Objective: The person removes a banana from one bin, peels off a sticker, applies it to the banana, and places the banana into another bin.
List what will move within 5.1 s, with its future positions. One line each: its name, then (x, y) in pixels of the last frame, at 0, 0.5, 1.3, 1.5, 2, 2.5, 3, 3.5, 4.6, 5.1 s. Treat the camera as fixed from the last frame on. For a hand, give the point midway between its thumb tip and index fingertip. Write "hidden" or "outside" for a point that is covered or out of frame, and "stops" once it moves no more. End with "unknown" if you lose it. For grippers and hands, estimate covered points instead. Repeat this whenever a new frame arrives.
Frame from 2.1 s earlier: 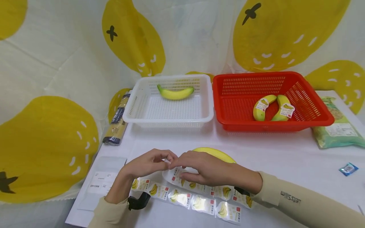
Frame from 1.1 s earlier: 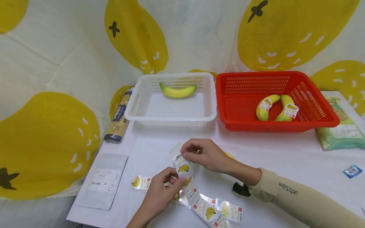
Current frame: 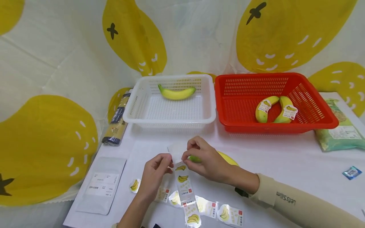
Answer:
strip of banana stickers: (185, 190) (187, 192) (180, 199) (185, 194) (172, 202) (176, 202) (186, 205) stops
single banana sticker: (181, 167) (179, 168) (180, 169) (182, 162) (194, 152) (197, 152) (201, 149) (207, 148) (215, 149) (212, 156)
left hand: (176, 159) (173, 159) (164, 159) (160, 160) (145, 170) (142, 179) (146, 167) (200, 151) (211, 153) (206, 156)
right hand: (188, 162) (186, 167) (190, 168) (195, 162) (207, 152) (210, 151) (215, 148) (220, 148) (225, 150) (226, 161)

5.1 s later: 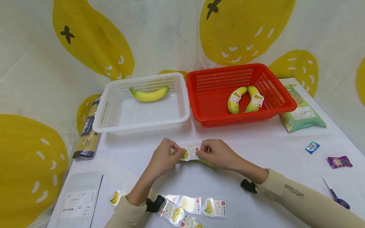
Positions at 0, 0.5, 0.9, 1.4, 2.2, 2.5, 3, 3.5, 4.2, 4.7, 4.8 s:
right hand: (204, 157) (205, 156) (205, 156) (197, 154) (201, 157) (202, 157) (203, 157) (209, 153) (294, 83) (297, 96) (297, 96)

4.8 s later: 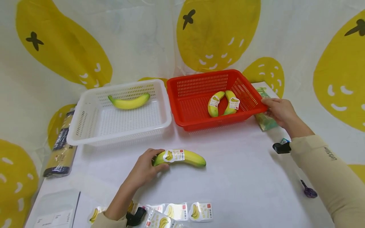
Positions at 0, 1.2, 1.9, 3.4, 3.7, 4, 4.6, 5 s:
yellow banana with green stem: (180, 156) (195, 82) (198, 90) (202, 106) stops
single banana sticker: (174, 155) (187, 87) (194, 94) (202, 105) stops
left hand: (170, 160) (189, 96) (197, 103) (204, 101) (134, 134) (71, 151) (78, 142) (77, 142)

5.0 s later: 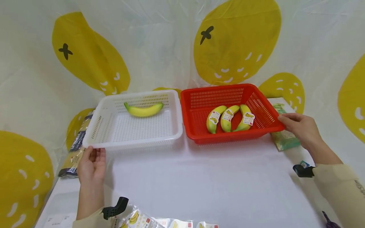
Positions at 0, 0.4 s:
right hand: (285, 115) (227, 92)

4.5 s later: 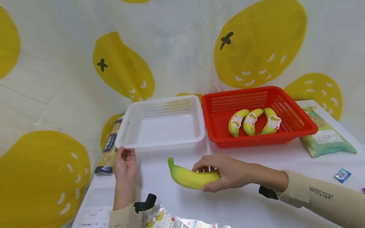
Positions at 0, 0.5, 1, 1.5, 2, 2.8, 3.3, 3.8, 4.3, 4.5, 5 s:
yellow banana with green stem: (193, 179) (202, 188) (201, 184) stops
strip of banana stickers: (171, 221) (171, 221) (171, 221) (171, 221) (171, 221) (172, 218) (173, 208) (182, 202) (189, 201) (188, 201) (184, 204)
left hand: (124, 144) (123, 144) (123, 144) (120, 154) (155, 201) (153, 201) (152, 197) (164, 191) (174, 186) (174, 185) (173, 191)
right hand: (202, 183) (210, 193) (209, 192) (209, 189) (210, 188) (212, 184) (209, 177) (187, 195) (184, 190) (183, 192) (183, 195)

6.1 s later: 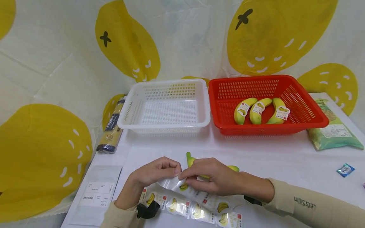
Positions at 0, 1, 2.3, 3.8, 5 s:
strip of banana stickers: (200, 194) (197, 189) (199, 186) (188, 178) (185, 178)
left hand: (181, 178) (189, 181) (185, 175) (180, 156) (184, 173)
right hand: (187, 184) (185, 181) (187, 177) (196, 176) (202, 175)

